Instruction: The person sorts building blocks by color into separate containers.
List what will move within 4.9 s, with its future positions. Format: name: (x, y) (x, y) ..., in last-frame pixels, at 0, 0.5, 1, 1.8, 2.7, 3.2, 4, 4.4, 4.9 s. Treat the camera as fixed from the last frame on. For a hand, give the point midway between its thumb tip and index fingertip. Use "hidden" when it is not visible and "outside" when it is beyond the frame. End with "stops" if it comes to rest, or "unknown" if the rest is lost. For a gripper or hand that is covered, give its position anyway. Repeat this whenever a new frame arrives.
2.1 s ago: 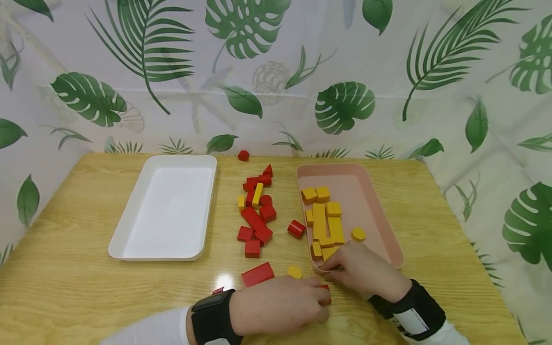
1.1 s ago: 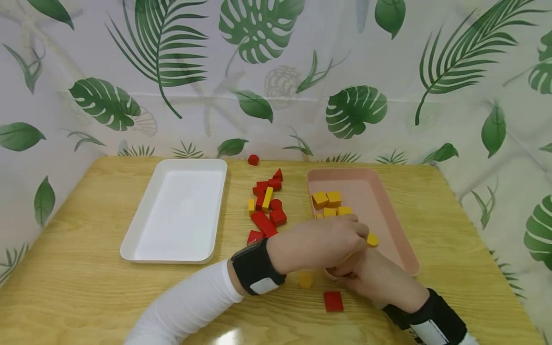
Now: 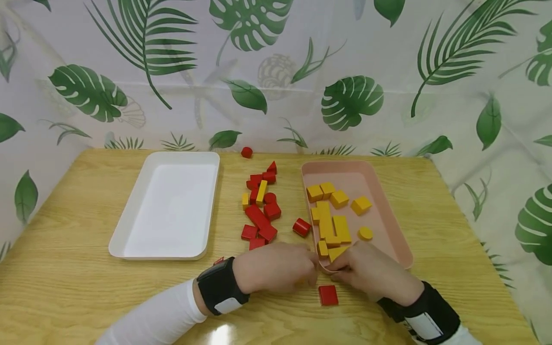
short yellow cylinder: (300, 273) (299, 273) (312, 259) (347, 222) stops
long yellow block: (261, 193) (261, 193) (261, 193) (261, 193) (262, 195) (279, 190) (334, 229) (337, 223) (337, 223)
left hand: (310, 278) (305, 267) (339, 221) (328, 203) (276, 197) (289, 188) (333, 222) (324, 209) (271, 199)

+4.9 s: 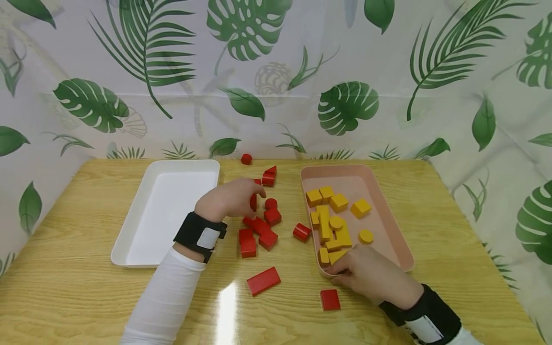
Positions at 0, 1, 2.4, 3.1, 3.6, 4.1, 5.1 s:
pink tray: (356, 218) (356, 218) (356, 218) (362, 215) (373, 214) stops
white tray: (170, 212) (170, 212) (170, 212) (170, 212) (170, 212) (169, 210) (183, 208)
small yellow block: hidden hidden (318, 227) (332, 224) stops
left hand: (270, 203) (291, 204) (322, 219) (252, 196) (218, 245) (212, 257) (220, 254)
right hand: (331, 269) (332, 270) (332, 271) (339, 266) (347, 261) (351, 261) (327, 294)

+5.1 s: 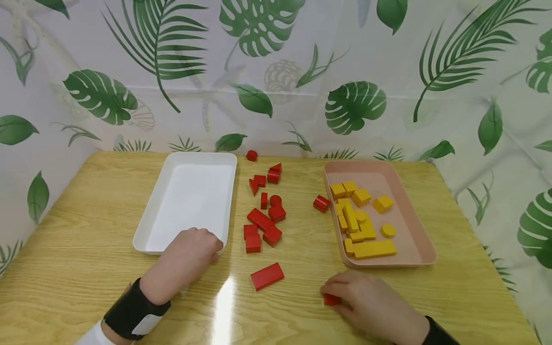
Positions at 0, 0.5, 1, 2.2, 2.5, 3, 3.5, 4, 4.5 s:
flat red square block: (331, 298) (274, 261) (219, 226) (211, 228) stops
red cube: (277, 213) (277, 213) (277, 213) hidden hidden (275, 215) (269, 195) (219, 205) (210, 211)
right hand: (330, 291) (288, 263) (230, 224) (226, 220) (258, 204) (280, 212) (273, 198) (229, 204) (222, 208)

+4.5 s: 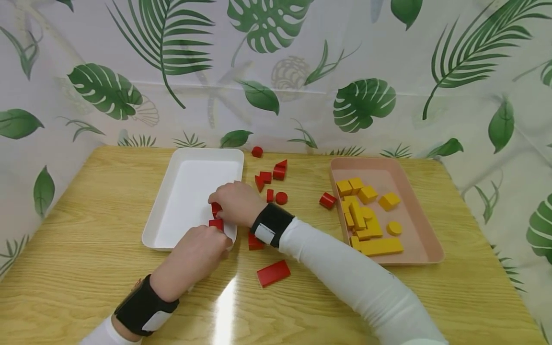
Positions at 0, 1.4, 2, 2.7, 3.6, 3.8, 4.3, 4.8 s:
red cube: (216, 209) (212, 222) stops
red cylinder: (328, 200) (319, 204) (239, 195) (223, 211) (227, 223) stops
red cube: (278, 235) (278, 235) (278, 235) hidden (278, 237) (278, 239) (265, 220) (219, 225)
right hand: (227, 206) (323, 200) (250, 194) (240, 208) (284, 233) (286, 234) (269, 220) (229, 220)

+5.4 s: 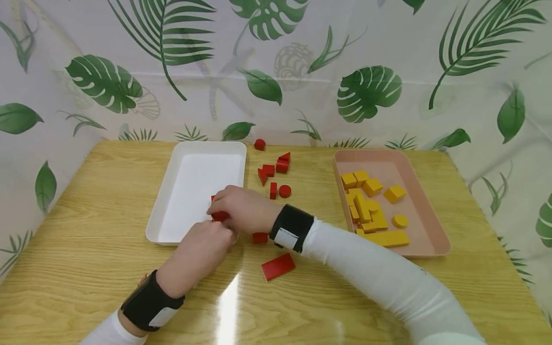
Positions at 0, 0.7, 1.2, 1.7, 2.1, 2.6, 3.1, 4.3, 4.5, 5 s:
white tray: (200, 193) (200, 193) (205, 196) (211, 199) stops
red cube: (260, 238) (256, 234) (256, 210) (239, 193) (234, 196) stops
long red block: (269, 211) (269, 211) (269, 211) (269, 211) (269, 211) (269, 211) (264, 206) (216, 203) (196, 216) (197, 235)
left hand: (237, 236) (242, 238) (240, 241) (244, 246) (245, 247) (247, 246) (248, 247) (247, 243) (248, 240) (245, 243)
right hand: (230, 215) (263, 232) (262, 211) (247, 194) (243, 197) (255, 192) (271, 208) (229, 204) (209, 216) (204, 224)

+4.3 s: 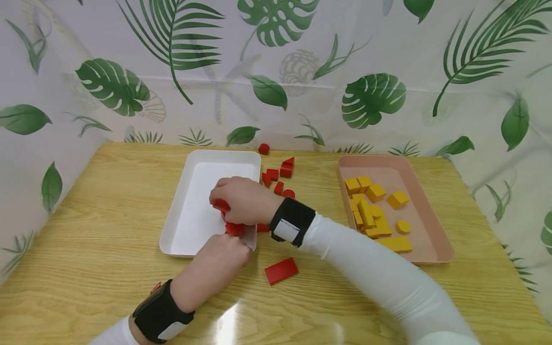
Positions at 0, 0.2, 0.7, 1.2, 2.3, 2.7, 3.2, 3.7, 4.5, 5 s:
long red block: (222, 206) (201, 219) (201, 238) stops
long red block: (281, 271) (281, 271) (281, 271) (281, 271) (276, 260) (223, 215) (194, 224) (205, 223) stops
small red half-round block: (279, 188) (279, 188) (279, 188) (279, 188) (279, 188) (279, 188) (279, 188) (278, 188) (277, 187) (246, 181)
right hand: (234, 207) (214, 219) (208, 227) (242, 224) (279, 255) (234, 216) (210, 218) (250, 191) (281, 192) (253, 188)

